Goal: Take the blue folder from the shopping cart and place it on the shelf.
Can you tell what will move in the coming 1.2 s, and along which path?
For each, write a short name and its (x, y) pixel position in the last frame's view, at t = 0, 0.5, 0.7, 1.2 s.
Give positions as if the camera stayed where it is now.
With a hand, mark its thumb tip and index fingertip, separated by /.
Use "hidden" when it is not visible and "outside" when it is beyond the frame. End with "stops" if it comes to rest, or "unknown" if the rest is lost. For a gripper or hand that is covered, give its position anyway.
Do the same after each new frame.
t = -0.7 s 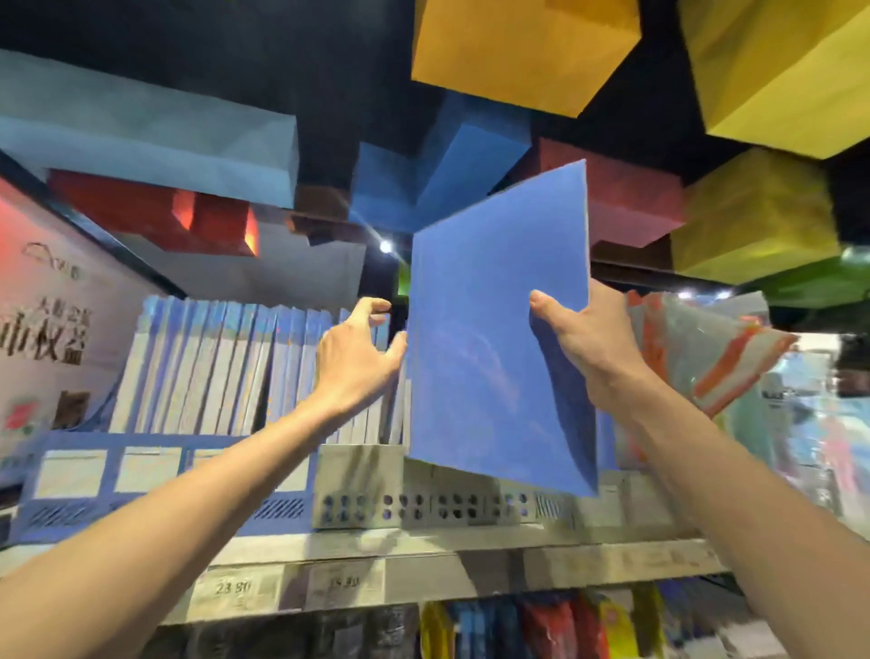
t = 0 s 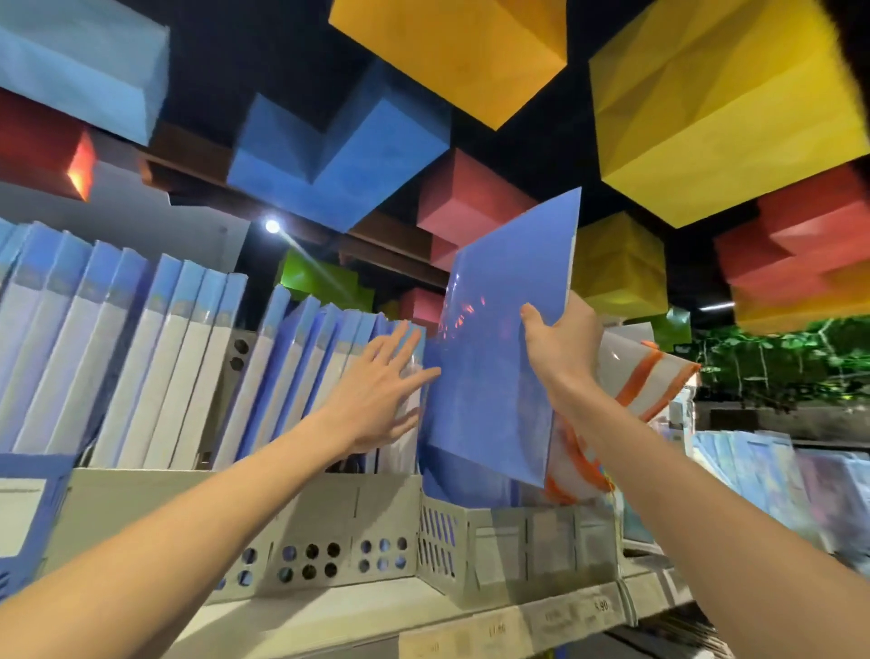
blue folder: (500, 342) (463, 378) (465, 383) (466, 406)
right hand: (526, 308)/(528, 296) (477, 347)/(504, 311) (482, 350)/(528, 314) (475, 374)/(525, 335)

